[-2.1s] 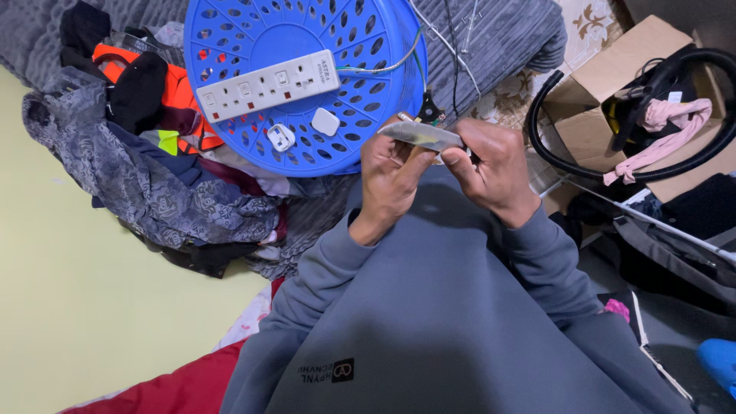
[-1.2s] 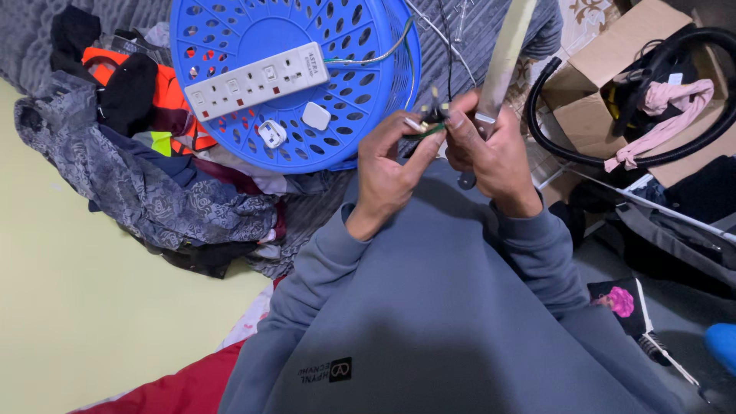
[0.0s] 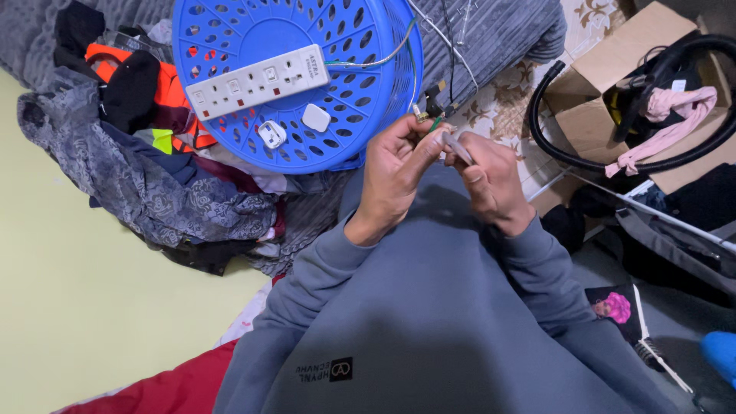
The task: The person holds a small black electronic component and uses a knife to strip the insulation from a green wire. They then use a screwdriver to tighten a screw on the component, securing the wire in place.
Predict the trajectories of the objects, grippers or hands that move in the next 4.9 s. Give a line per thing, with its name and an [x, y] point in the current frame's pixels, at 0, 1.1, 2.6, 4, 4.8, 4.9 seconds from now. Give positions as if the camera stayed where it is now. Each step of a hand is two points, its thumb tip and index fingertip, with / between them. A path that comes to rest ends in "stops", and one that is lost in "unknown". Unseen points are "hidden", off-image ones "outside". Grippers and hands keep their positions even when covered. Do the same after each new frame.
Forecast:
kitchen knife: [458, 147] [451, 145] [490, 171] [530, 145] [490, 91] [487, 89]
black plug insert with green wire: [432, 106] [447, 114] [453, 112] [449, 127] [390, 107] [386, 109]
left hand: [438, 138]/[444, 130] [452, 149]/[444, 148] [453, 139]/[447, 144] [445, 148]/[442, 146] [397, 130]/[402, 134] [393, 131]/[397, 137]
right hand: [472, 167]/[447, 157] [459, 155]/[470, 152] [464, 141]/[469, 127] [507, 138]/[507, 136] [465, 108]/[459, 113] [460, 103]/[454, 105]

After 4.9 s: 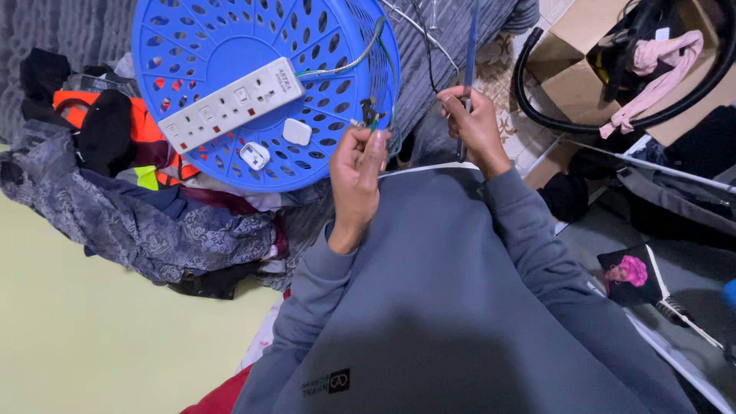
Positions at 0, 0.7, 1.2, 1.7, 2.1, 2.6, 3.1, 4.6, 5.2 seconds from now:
kitchen knife: [469, 74] outside [383, 16] stops
black plug insert with green wire: [369, 114] [369, 78] [367, 67] [359, 51] [345, 70] [320, 129] [279, 160] [311, 132] [306, 124]
small brass plug pin: hidden hidden hidden hidden hidden hidden [330, 169] [369, 159] [363, 152]
thin black wire: [429, 58] hidden hidden hidden outside [362, 155] [317, 227] hidden hidden
left hand: [379, 136]/[385, 140] [383, 90]/[385, 99] [381, 74]/[384, 83] [369, 66]/[379, 67] [364, 87]/[370, 87] [377, 164]/[346, 141] [328, 185]/[311, 173] [352, 155]/[334, 143] [348, 152]/[327, 128]
right hand: [443, 93]/[438, 95] outside/[389, 1] unknown

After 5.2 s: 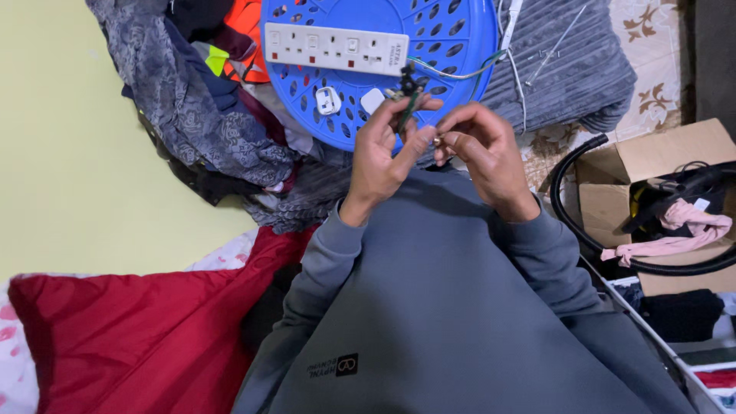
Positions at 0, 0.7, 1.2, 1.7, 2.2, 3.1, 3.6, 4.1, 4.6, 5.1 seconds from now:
black plug insert with green wire: [409, 84] [407, 86] [409, 93] [417, 96] [417, 98] [421, 105] [475, 114] [498, 118] [474, 115] [474, 81]
clear-handled tester screwdriver: [551, 53] [551, 53] [551, 53] [551, 53] [551, 53] [551, 53] [551, 53] [551, 53] [597, 19] [612, 113]
small brass plug pin: [438, 140] [440, 122] [431, 125] [433, 124] [435, 127] [446, 127] [487, 138] [509, 144] [487, 137] [493, 109]
left hand: [430, 132]/[424, 99] [425, 138]/[420, 100] [426, 136]/[424, 105] [430, 140]/[429, 110] [427, 131]/[431, 121] [436, 133]/[438, 120] [477, 147]/[477, 141] [501, 150]/[502, 142] [482, 139]/[473, 136] [487, 111]/[486, 104]
right hand: [450, 136]/[447, 131] [455, 116]/[447, 112] [441, 109]/[432, 103] [443, 123]/[440, 115] [442, 111]/[438, 114] [458, 129]/[443, 130] [495, 129]/[489, 130] [543, 69]/[549, 70] [560, 21]/[577, 28] [620, 152]/[607, 143]

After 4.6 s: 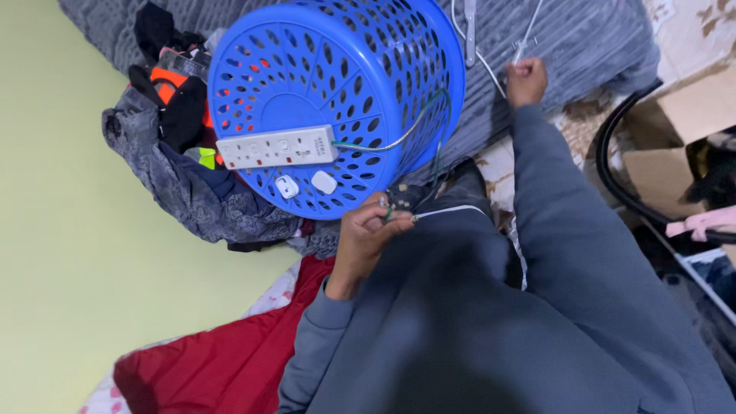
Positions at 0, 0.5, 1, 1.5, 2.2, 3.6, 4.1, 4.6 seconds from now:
black plug insert with green wire: [394, 200] [367, 189] [352, 218] [352, 235] [360, 236] [398, 241] [391, 230] [392, 229]
clear-handled tester screwdriver: [526, 40] [515, 184] [462, 276] [464, 288] [471, 288] [469, 319] [466, 307] [467, 310]
small brass plug pin: [413, 219] [394, 210] [379, 243] [377, 257] [381, 260] [405, 263] [399, 254] [400, 251]
left hand: [407, 223]/[398, 222] [389, 214]/[387, 206] [370, 247]/[369, 232] [370, 257]/[370, 248] [375, 262]/[375, 251] [395, 262]/[399, 257] [391, 254]/[394, 248] [390, 250]/[393, 247]
right hand: [498, 37]/[519, 40] [538, 230]/[529, 215] [460, 330]/[455, 308] [460, 338]/[455, 323] [469, 339]/[463, 330] [464, 370]/[468, 377] [462, 360]/[474, 350] [455, 361]/[475, 358]

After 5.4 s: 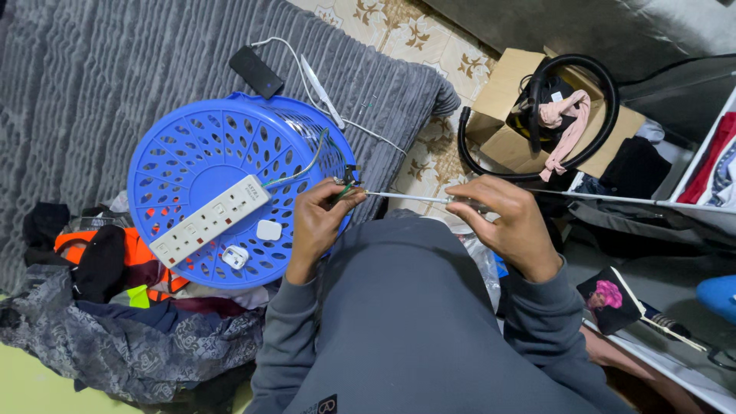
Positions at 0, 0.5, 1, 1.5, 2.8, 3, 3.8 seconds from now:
black plug insert with green wire: [348, 177] [350, 178] [340, 168] [359, 176] [362, 164] stops
clear-handled tester screwdriver: [439, 200] [441, 198] [445, 198] [414, 172] [403, 156] stops
small brass plug pin: [365, 192] [367, 193] [359, 187] [381, 195] [383, 181] stops
left hand: [359, 197]/[360, 191] [363, 198]/[361, 192] [354, 192]/[354, 187] [375, 200]/[374, 193] [374, 186]/[379, 180] stops
right hand: [451, 210]/[452, 190] [452, 211]/[452, 192] [455, 209]/[458, 184] [432, 198]/[415, 168] [390, 182]/[392, 175] [393, 179]/[392, 176] [393, 182]/[391, 182]

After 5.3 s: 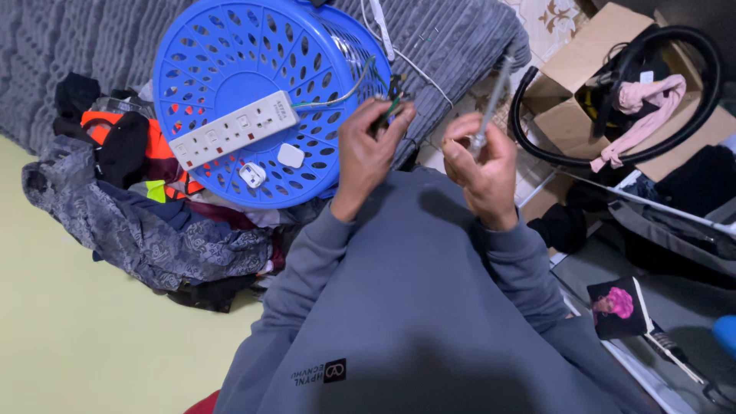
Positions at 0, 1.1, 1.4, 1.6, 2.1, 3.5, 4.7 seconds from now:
black plug insert with green wire: [397, 91] [399, 103] [385, 100] [391, 102] [389, 90] [366, 99] [381, 99]
clear-handled tester screwdriver: [489, 113] [463, 103] [452, 102] [457, 108] [499, 163] [483, 172] [489, 174]
small brass plug pin: [445, 143] [428, 131] [416, 132] [424, 136] [414, 133] [397, 138] [404, 140]
left hand: [408, 113]/[406, 107] [417, 138]/[421, 126] [403, 138]/[413, 129] [413, 141]/[421, 133] [403, 134]/[414, 128] [386, 135]/[392, 131] [402, 142]/[399, 143]
right hand: [445, 140]/[450, 136] [426, 138]/[437, 126] [415, 139]/[428, 126] [421, 142]/[433, 130] [509, 183]/[521, 148] [503, 191]/[506, 166] [504, 195]/[514, 172]

